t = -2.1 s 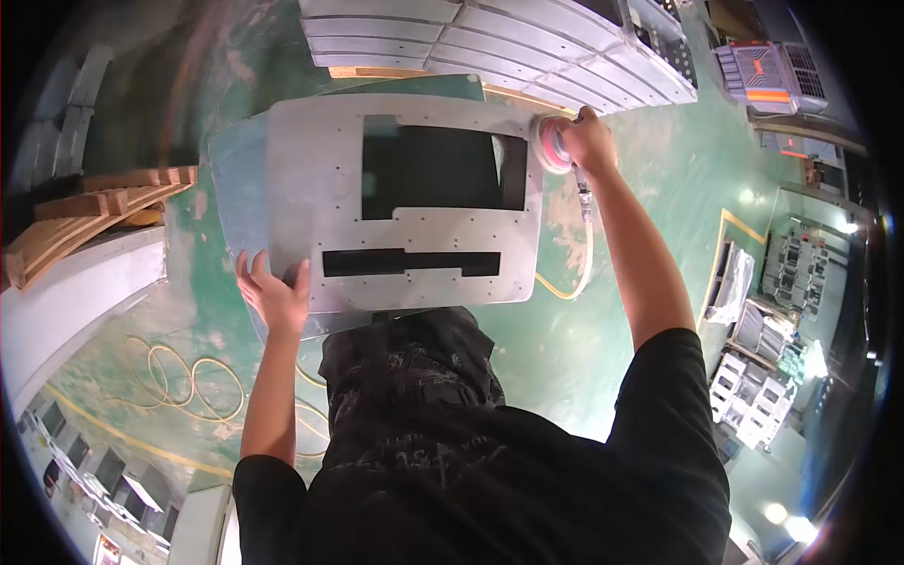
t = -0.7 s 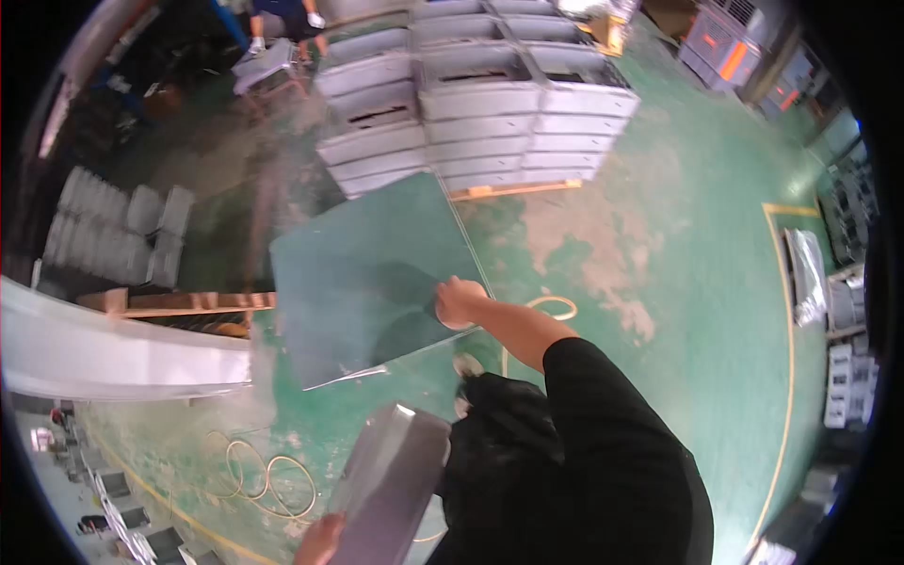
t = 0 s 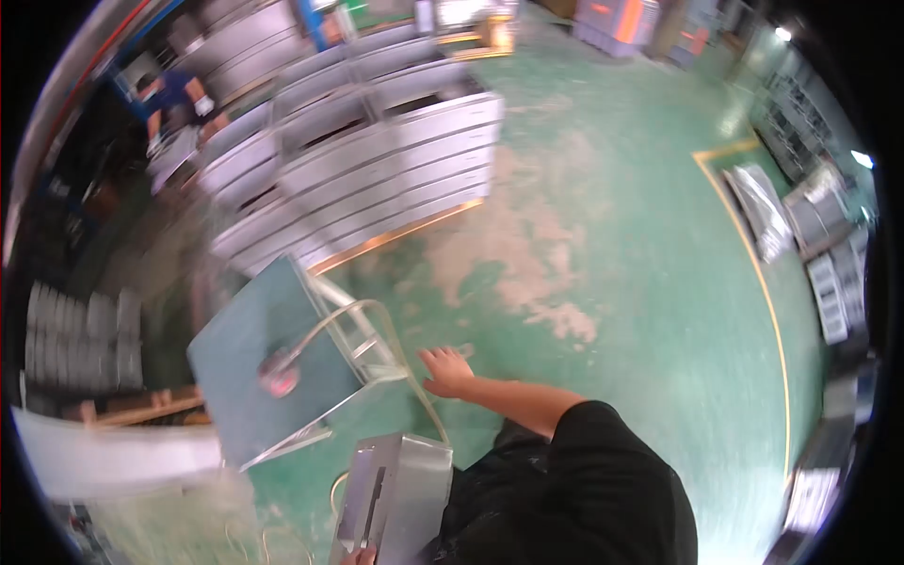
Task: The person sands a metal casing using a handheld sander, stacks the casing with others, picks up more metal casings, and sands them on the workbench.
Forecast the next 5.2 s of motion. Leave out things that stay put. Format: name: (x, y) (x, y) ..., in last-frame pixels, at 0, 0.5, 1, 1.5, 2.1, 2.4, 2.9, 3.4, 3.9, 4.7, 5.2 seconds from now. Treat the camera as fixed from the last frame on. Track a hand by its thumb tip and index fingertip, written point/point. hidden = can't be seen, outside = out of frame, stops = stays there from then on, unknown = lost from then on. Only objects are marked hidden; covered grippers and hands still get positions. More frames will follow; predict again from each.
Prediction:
grey metal casing with cutouts: (395, 501) (545, 333) (551, 190) (268, 119) (201, 199) (222, 199) (234, 193) (239, 195) (233, 201) stops
left hand: (372, 548)/(371, 542) (565, 344)/(541, 354) (480, 192)/(503, 212) (221, 194)/(247, 176) (172, 242)/(181, 240) (192, 246)/(206, 239) (211, 235)/(222, 223) (234, 228)/(254, 225) (327, 266)/(331, 255) (562, 247)/(553, 242) (621, 448)/(622, 441)
right hand: (427, 381)/(420, 352) (552, 361)/(537, 364) (541, 238)/(528, 243) (344, 59)/(353, 57) (203, 153)/(201, 155) (230, 159)/(228, 157) (243, 153)/(228, 157) (243, 158)/(228, 153) (245, 207)/(228, 201) (267, 395)/(244, 385) (463, 518)/(462, 534)

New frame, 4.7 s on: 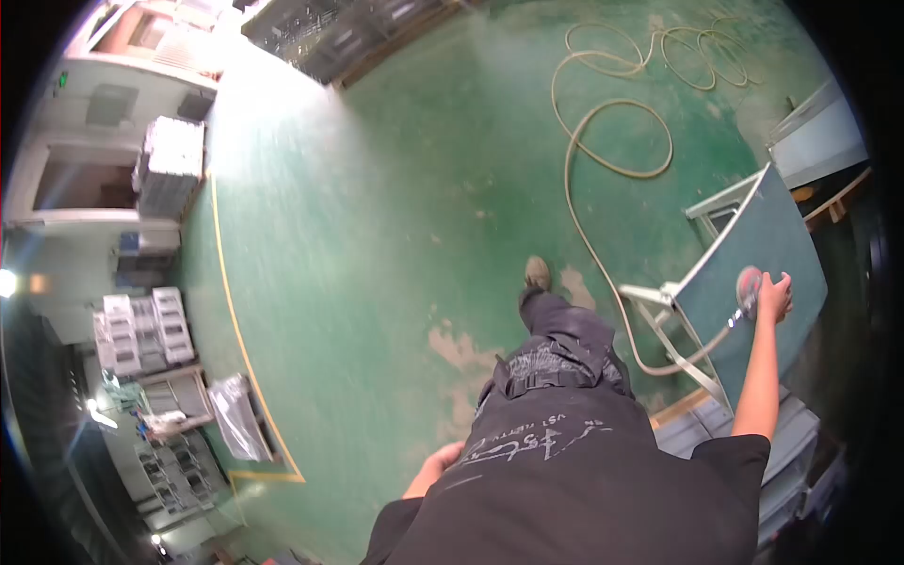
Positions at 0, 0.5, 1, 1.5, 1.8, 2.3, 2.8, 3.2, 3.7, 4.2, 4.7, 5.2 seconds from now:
red and grey pneumatic sander: (750, 290) (750, 290) (750, 290) (750, 290) (750, 290) (750, 290) (750, 290) (754, 295) (747, 290) (678, 278) (801, 377) (774, 403)
grey metal casing with cutouts: (723, 219) (723, 219) (723, 219) (723, 219) (723, 219) (735, 223) (762, 112) (764, 49) (813, 148) (775, 248) (777, 278) (765, 271)
left hand: (467, 437)/(476, 440) (399, 233)/(399, 239) (569, 67)/(568, 68) (742, 133)/(740, 136) (756, 227)/(756, 237) (748, 215)/(747, 219) (769, 100)/(771, 102) (791, 55)/(786, 43) unknown
right hand: (766, 272)/(786, 278) (573, 161)/(566, 139) (725, 209)/(735, 211) (793, 241)/(804, 259) (794, 236)/(797, 263) (793, 233)/(797, 256) (808, 234)/(816, 248) (770, 279)/(782, 304) (759, 276)/(766, 299) (708, 293)/(688, 312) (835, 374)/(826, 421) (813, 398)/(800, 425)

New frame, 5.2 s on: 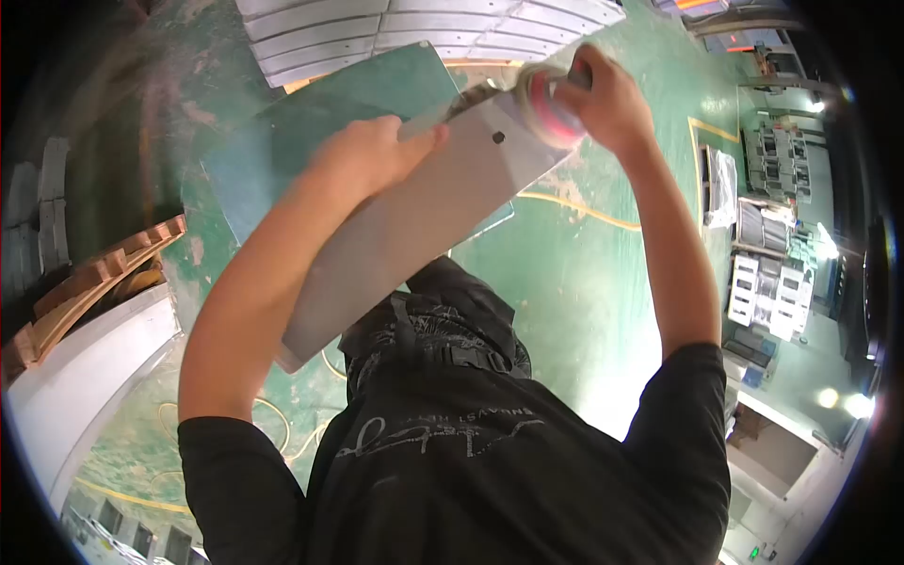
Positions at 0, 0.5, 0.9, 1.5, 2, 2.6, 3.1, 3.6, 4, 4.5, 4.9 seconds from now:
red and grey pneumatic sander: (558, 103) (559, 116) (547, 114) (500, 84) (532, 92) (520, 88) (274, 272) (251, 297) (262, 321) (233, 307) (475, 137)
grey metal casing with cutouts: (410, 219) (409, 197) (410, 193) (411, 196) (403, 193) (393, 198) (331, 246) (346, 237) (369, 225) (405, 180) (372, 212)
left hand: (444, 134)/(384, 137) (418, 137)/(367, 146) (399, 143)/(355, 151) (395, 131)/(347, 160) (359, 134)/(330, 184) (379, 135)/(351, 159) (229, 233)/(247, 231) (241, 229)/(249, 209) (241, 230)/(254, 222) (238, 237)/(255, 239) (228, 243)/(247, 258)
right hand: (559, 85)/(578, 68) (584, 96)/(576, 81) (586, 93)/(560, 77) (535, 68)/(527, 46) (563, 77)/(544, 65) (533, 79)/(542, 53) (239, 327)/(218, 295) (219, 362)/(198, 329) (242, 378)/(216, 352) (222, 348)/(205, 317) (471, 148)/(488, 111)

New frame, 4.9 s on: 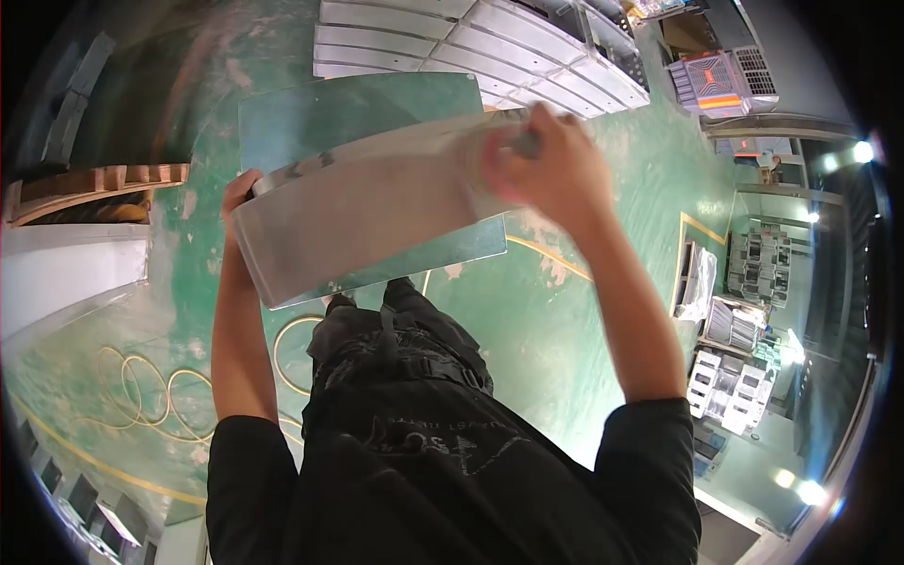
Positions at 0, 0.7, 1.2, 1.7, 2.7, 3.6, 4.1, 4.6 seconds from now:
red and grey pneumatic sander: (508, 155) (245, 209) (496, 161) (585, 194) (619, 204) (633, 144) (628, 131) (641, 142)
grey metal casing with cutouts: (388, 202) (434, 178) (378, 206) (438, 212) (518, 164) (485, 165) (478, 174) (491, 168)
left hand: (251, 176)/(261, 199) (263, 175)/(268, 187) (240, 171)/(273, 175) (281, 216)/(273, 218) (597, 85)/(538, 93) (561, 41)/(499, 89) (337, 68)/(351, 82) (345, 70)/(356, 87)
right hand: (513, 153)/(534, 129) (250, 218)/(257, 164) (499, 160)/(521, 138) (588, 175)/(587, 173) (640, 194)/(619, 171) (640, 131)/(647, 118) (638, 115)/(646, 102) (659, 117)/(643, 116)

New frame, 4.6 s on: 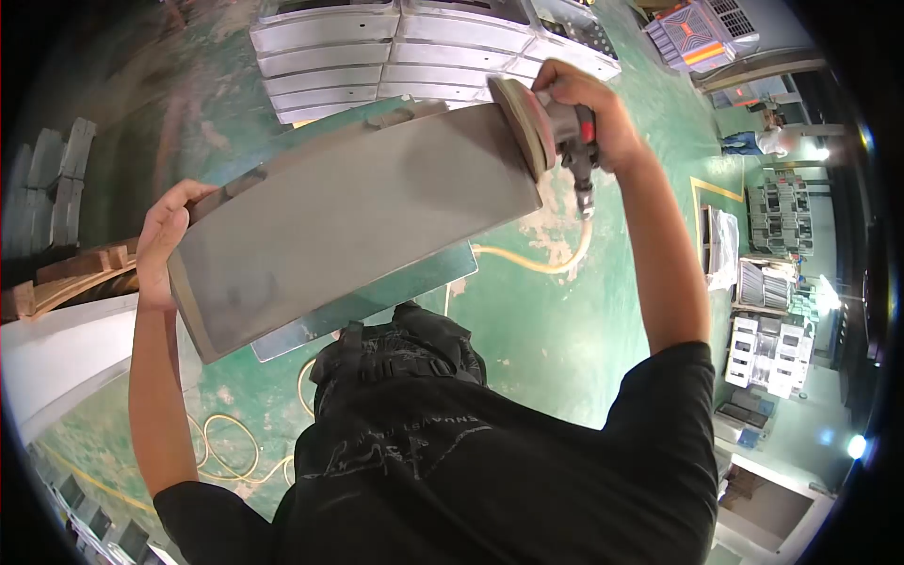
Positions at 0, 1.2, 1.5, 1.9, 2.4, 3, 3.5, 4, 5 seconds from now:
red and grey pneumatic sander: (545, 127) (160, 273) (139, 283) (151, 314) (163, 379) (548, 165) (494, 266) (531, 273) hidden
grey metal casing with cutouts: (356, 223) (312, 250) (299, 261) (308, 270) (388, 186) (347, 205) (352, 223) (418, 228) (380, 234)
left hand: (174, 208)/(216, 193) (191, 202)/(236, 175) (213, 208)/(227, 171) (208, 194)/(248, 171) (220, 195)/(257, 188) (220, 182)/(254, 182) (203, 252)/(227, 244) (439, 140)/(393, 171) (430, 140)/(406, 149)
right hand: (557, 88)/(542, 94) (139, 262)/(150, 206) (126, 286)/(125, 238) (134, 305)/(133, 263) (168, 380)/(171, 339) (555, 131)/(575, 133) (496, 259)/(508, 252) (541, 265)/(550, 251) (514, 178)/(521, 161)

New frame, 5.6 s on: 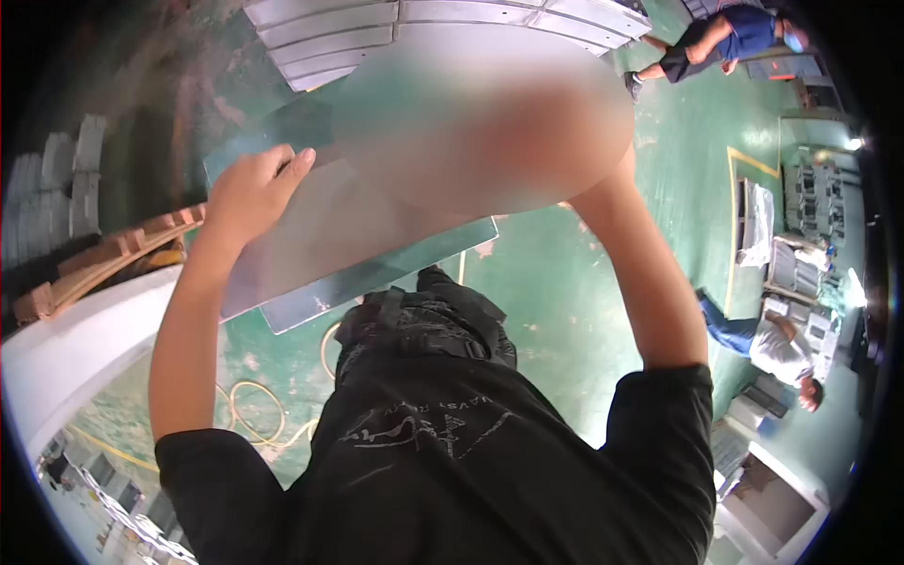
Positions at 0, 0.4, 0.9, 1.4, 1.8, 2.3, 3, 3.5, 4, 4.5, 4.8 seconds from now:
red and grey pneumatic sander: hidden hidden (565, 147) (535, 116) (292, 206) (182, 235) (182, 322) (531, 172) (558, 233) (587, 187) (515, 169)
grey metal casing with cutouts: (360, 212) (367, 209) (385, 196) (340, 212) (287, 229) (339, 210) (356, 194) (352, 214) (348, 234) (303, 264) (276, 199)
left hand: (311, 153)/(286, 175) (314, 148)/(287, 174) (313, 149)/(284, 176) (320, 145)/(300, 174) (219, 162)/(230, 207) (262, 172)/(275, 178) (234, 188)/(260, 175) (233, 190)/(262, 183) (167, 227)/(219, 229) (317, 100)/(263, 187) (288, 113)/(254, 135)
right hand: (517, 117)/(539, 108) (527, 67)/(549, 68) (575, 114)/(558, 122) (544, 87)/(564, 86) (276, 181)/(294, 156) (162, 226)/(169, 201) (182, 321)/(187, 289) (533, 141)/(556, 137) (558, 217)/(572, 211) (606, 170)/(595, 157) (544, 144)/(513, 112)

